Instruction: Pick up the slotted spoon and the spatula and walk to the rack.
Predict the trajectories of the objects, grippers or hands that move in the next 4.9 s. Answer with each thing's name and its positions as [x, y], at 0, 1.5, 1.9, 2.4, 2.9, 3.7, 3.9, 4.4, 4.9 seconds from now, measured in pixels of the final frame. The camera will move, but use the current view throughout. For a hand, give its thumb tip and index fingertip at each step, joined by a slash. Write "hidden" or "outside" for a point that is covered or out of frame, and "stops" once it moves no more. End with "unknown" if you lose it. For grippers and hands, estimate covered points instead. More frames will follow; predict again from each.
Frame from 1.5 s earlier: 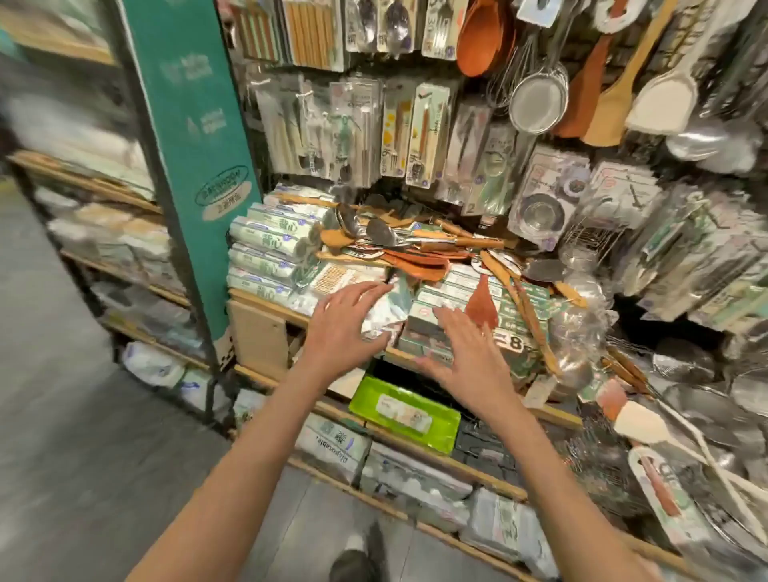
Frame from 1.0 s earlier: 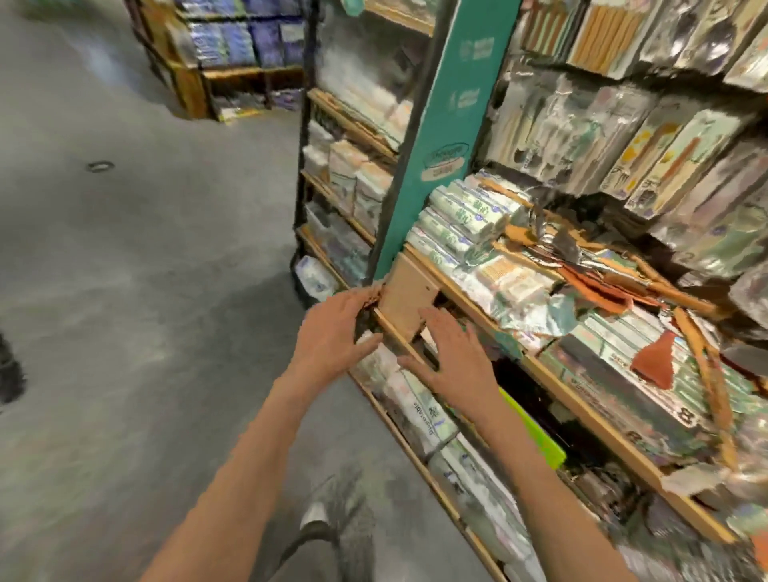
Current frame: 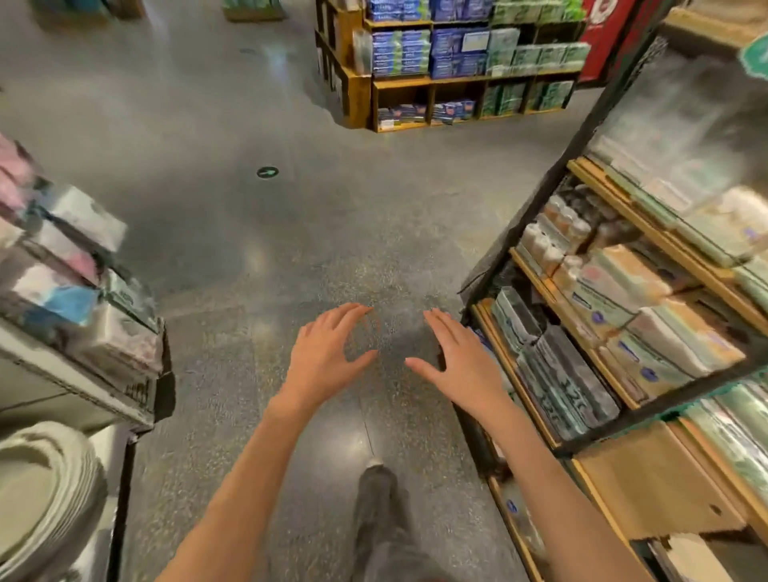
steel spatula with dark wooden handle: hidden hidden hidden hidden hidden [756, 243] [756, 243] [756, 243] [733, 274]
left hand: [375, 350]/[369, 306] [443, 97]/[448, 83] [491, 83]/[500, 70] [561, 73]/[581, 63] [633, 97]/[659, 92] [750, 167]/outside [755, 192]/outside [742, 248]/[762, 256] [751, 262]/outside
right hand: [405, 356]/[426, 307] [452, 113]/[471, 107] [499, 98]/[520, 97] [558, 83]/[582, 86] [623, 113]/[646, 123] [735, 174]/[750, 194] [741, 196]/[757, 214] [749, 240]/[765, 260] [739, 274]/[746, 283]

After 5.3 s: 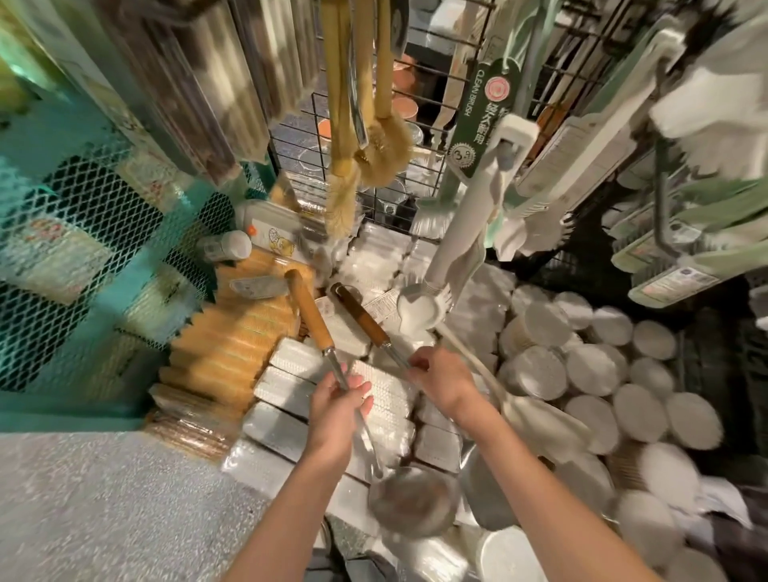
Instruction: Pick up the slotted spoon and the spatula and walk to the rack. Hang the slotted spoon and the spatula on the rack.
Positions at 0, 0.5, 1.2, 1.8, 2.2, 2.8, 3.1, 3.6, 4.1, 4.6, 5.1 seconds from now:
steel ladle with light wooden handle: [354, 402] [369, 421] [344, 418] [341, 470] outside hidden hidden hidden hidden hidden outside
steel spatula with dark wooden handle: [420, 386] [395, 407] [362, 410] [356, 469] outside hidden hidden hidden hidden hidden outside
white plastic spatula: [498, 389] [498, 389] [508, 383] [488, 463] outside hidden hidden hidden hidden hidden outside
left hand: [367, 390]/[360, 369] [395, 373]/[405, 374] [349, 378]/[366, 395] [349, 422]/[364, 448] outside unknown
right hand: [409, 367]/[405, 365] [388, 396]/[404, 387] [463, 357]/[460, 344] [469, 460]/[455, 439] outside unknown

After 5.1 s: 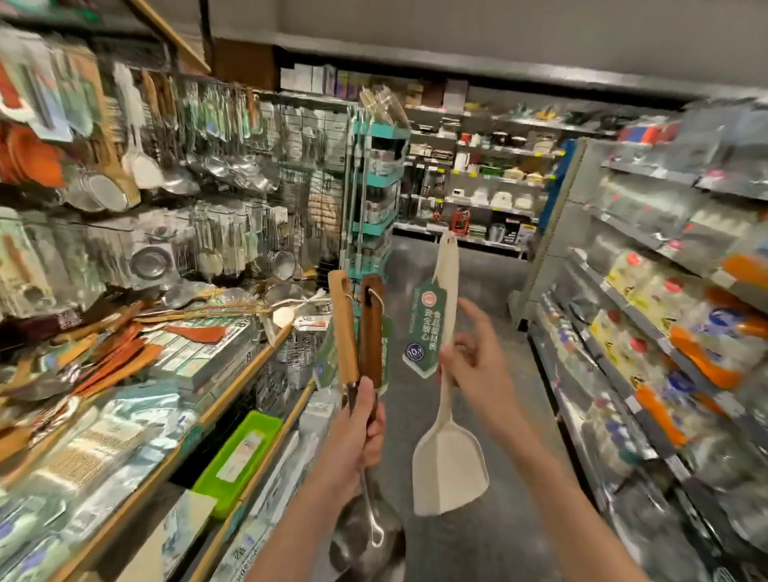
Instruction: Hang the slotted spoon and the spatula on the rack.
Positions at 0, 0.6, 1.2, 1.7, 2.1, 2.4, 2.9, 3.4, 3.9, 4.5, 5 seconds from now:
steel ladle with light wooden handle: [356, 426] [345, 252] [261, 210] [207, 176] [196, 164] [195, 160] [192, 170] [205, 167] [216, 157] stops
steel spatula with dark wooden handle: [371, 418] [349, 252] [261, 210] [209, 177] [197, 166] [194, 161] [189, 170] [203, 165] [223, 152] [236, 139] [240, 143]
white plastic spatula: [446, 378] [380, 227] [285, 189] [225, 149] [211, 137] [196, 139] [166, 129] stops
left hand: [376, 381]/[382, 419] [355, 226]/[361, 243] [269, 187]/[277, 198] [220, 157]/[227, 174] [209, 146]/[216, 164] [208, 143]/[214, 159] [195, 145]/[204, 158] [205, 139]/[213, 153] [218, 133]/[226, 145] [217, 139]/[224, 146] [226, 134]/[227, 148]
right hand: [440, 345]/[451, 298] [374, 213]/[374, 189] [274, 175]/[273, 144] [212, 127]/[211, 97] [196, 117]/[195, 85] [182, 118]/[176, 89] [166, 122]/[155, 99] [195, 119]/[184, 105] [211, 116]/[209, 95] [228, 104]/[232, 82] [227, 104]/[227, 83]

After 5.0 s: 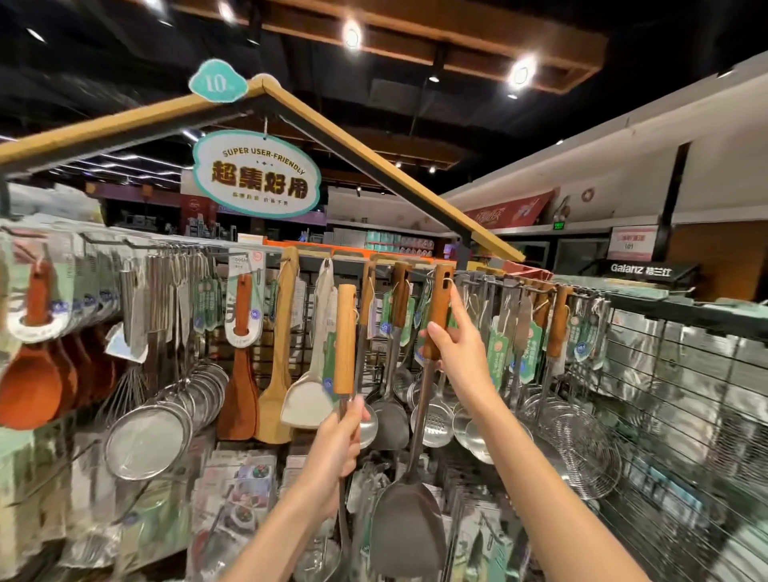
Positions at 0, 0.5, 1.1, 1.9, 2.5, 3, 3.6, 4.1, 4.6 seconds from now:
steel ladle with light wooden handle: [343, 432] [342, 424] [351, 425] [376, 409] [371, 411] [375, 381] [360, 368] stops
steel spatula with dark wooden handle: [422, 414] [423, 403] [418, 388] [402, 389] stops
left hand: [364, 395]/[372, 420] [350, 379]/[359, 411] [366, 366]/[364, 387] [391, 359]/[397, 371] [379, 372]/[390, 368] [318, 406]/[327, 393] [224, 459]/[232, 445] [206, 557]/[216, 532] outside
right hand: [432, 323]/[453, 282] [425, 322]/[447, 279] [418, 316]/[437, 281] [394, 290]/[408, 261] [371, 321]/[391, 271] [370, 316]/[387, 272] [367, 336]/[383, 297] [337, 453]/[347, 408] outside/[320, 552]

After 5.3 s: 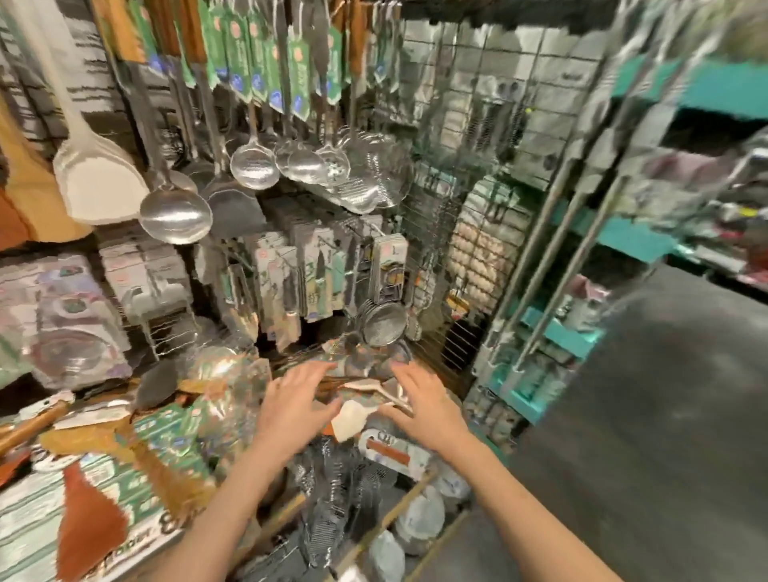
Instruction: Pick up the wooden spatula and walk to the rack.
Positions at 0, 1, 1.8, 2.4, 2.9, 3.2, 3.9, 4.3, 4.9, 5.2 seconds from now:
left hand: [344, 393]/[334, 357] outside outside [754, 225]/[741, 212] [655, 207]/[642, 198] [599, 188]/[587, 179] [520, 189]/[509, 186] [485, 207]/[475, 207] [422, 254]/[411, 257] [411, 272]/[401, 274]
right hand: [379, 402]/[390, 357] outside outside outside [672, 204]/[661, 190] [614, 193]/[602, 181] [523, 181]/[505, 175] [486, 200]/[468, 196] [427, 255]/[410, 254] [412, 275]/[399, 276]

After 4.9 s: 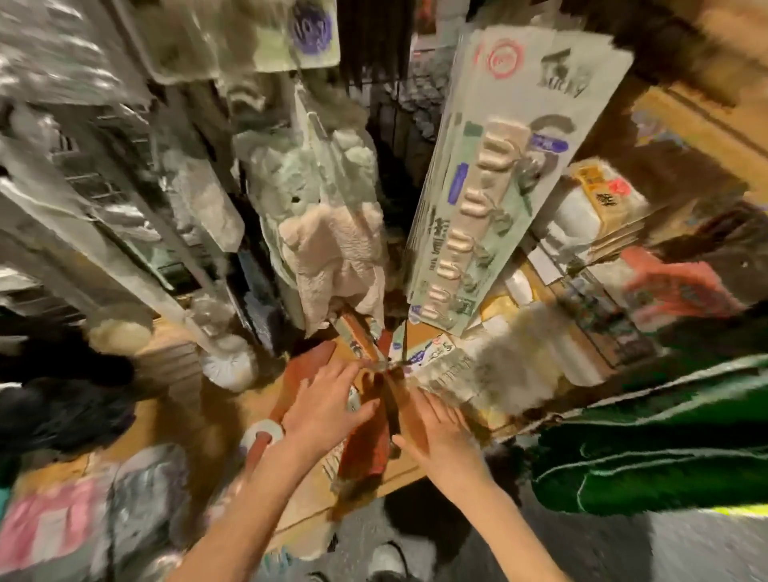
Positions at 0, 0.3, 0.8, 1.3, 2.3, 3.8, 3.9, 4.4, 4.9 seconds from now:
orange-brown wooden spatula with card label: [384, 374] [384, 374] [387, 392] [339, 424] [266, 507] [133, 536] [132, 534] outside hidden
reddish wooden spatula with card label: [371, 426] [371, 426] [371, 426] [373, 407] [284, 491] [138, 527] [135, 524] outside hidden
dark red wooden spatula with card label: [274, 420] [274, 420] [274, 420] [274, 420] [274, 420] [263, 438] [262, 432] [167, 482] hidden
left hand: [376, 396]/[372, 355] [382, 393]/[381, 361] [386, 373]/[385, 361] [348, 411]/[357, 399] [295, 501]/[284, 473] [157, 543]/[155, 517] [156, 540]/[152, 517] outside unknown
right hand: [391, 432]/[410, 379] [379, 398]/[386, 362] [399, 387]/[393, 366] [366, 381]/[362, 362] [295, 478]/[284, 475] [254, 446]/[232, 442] [258, 447]/[237, 440] [160, 503]/[136, 498] unknown

